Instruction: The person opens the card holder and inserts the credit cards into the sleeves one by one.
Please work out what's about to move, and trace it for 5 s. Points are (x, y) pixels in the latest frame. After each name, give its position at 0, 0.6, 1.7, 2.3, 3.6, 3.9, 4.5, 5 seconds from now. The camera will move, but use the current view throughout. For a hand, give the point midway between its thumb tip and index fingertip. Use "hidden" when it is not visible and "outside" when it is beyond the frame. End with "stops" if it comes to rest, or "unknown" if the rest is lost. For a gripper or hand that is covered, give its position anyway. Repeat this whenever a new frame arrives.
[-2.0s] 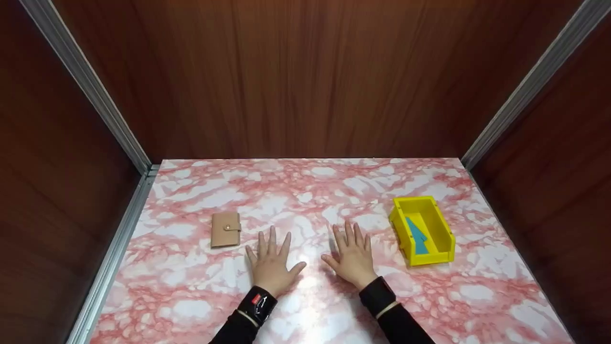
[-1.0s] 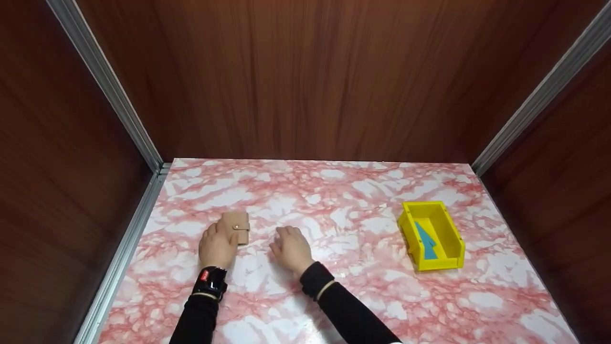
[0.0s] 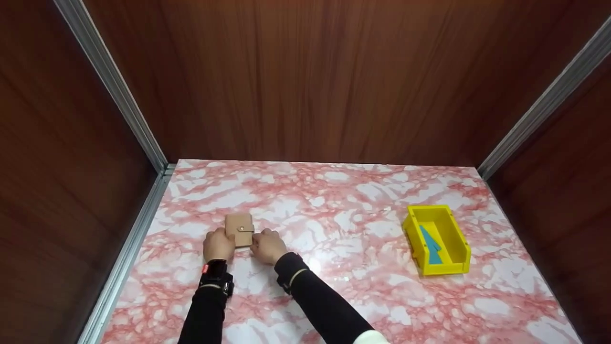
tan leather card holder: (240, 230) (247, 230) (312, 237) (330, 246) stops
left hand: (235, 232) (242, 229) (307, 236) (325, 247) stops
right hand: (259, 242) (266, 238) (331, 240) (349, 249) (342, 244) stops

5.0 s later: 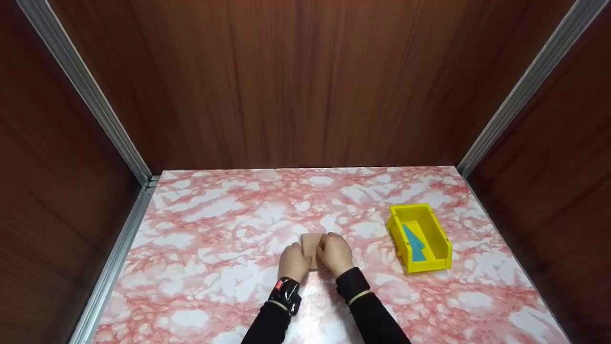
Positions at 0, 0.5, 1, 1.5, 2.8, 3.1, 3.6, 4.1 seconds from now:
left hand: (312, 252) (312, 252) (312, 251) (311, 251) (314, 245) (330, 249) stops
right hand: (327, 245) (328, 244) (340, 235) (350, 240) stops

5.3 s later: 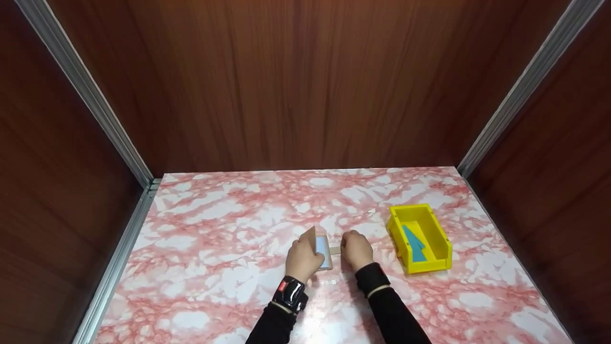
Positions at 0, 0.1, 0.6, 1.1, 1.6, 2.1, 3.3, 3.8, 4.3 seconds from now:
tan leather card holder: (317, 250) (316, 251) (311, 252) (306, 253) stops
left hand: (317, 244) (315, 245) (299, 251) (287, 257) (282, 261) stops
right hand: (349, 244) (349, 244) (350, 244) (349, 245) (350, 245) (349, 245) (354, 236) (378, 222) (410, 218)

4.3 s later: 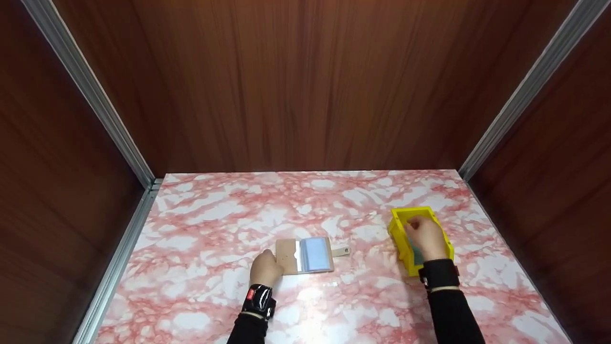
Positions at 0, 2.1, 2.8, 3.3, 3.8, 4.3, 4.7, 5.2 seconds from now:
teal credit card with black stripe: hidden (417, 252) (420, 249) (424, 239) (428, 227) (411, 223) (393, 226) (375, 232)
right hand: (412, 220) (421, 244) (424, 239) (434, 228) (436, 216) (422, 211) (404, 213) (385, 219)

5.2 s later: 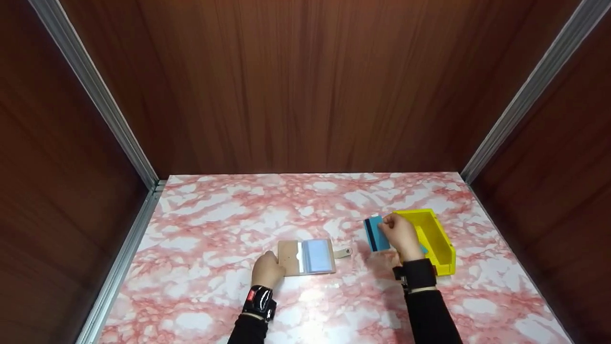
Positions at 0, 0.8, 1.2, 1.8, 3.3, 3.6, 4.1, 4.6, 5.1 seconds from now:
teal credit card with black stripe: (377, 233) (354, 245) (340, 250) (325, 254) (307, 250) (302, 251) (301, 253) stops
left hand: (283, 264) (292, 246) (308, 246) (318, 249) (305, 242) (299, 242) stops
right hand: (387, 221) (362, 232) (350, 237) (337, 241) (335, 243) (335, 245) (336, 250) stops

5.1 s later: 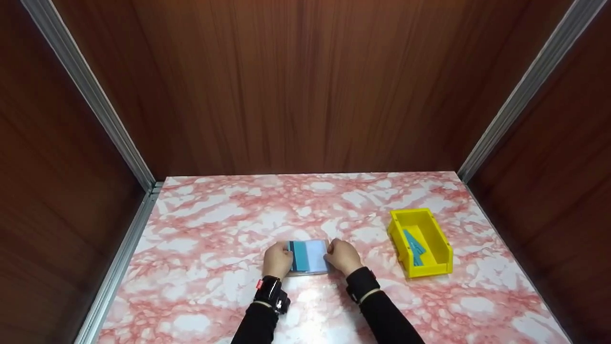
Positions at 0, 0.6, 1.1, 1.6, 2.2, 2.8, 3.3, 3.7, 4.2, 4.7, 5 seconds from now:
teal credit card with black stripe: (299, 256) (302, 256) (303, 256) (309, 256) (313, 256) stops
left hand: (295, 247) (297, 246) (300, 247) (305, 250) (309, 249) (311, 250) (306, 246) (298, 241) (287, 242) (282, 243) (284, 248)

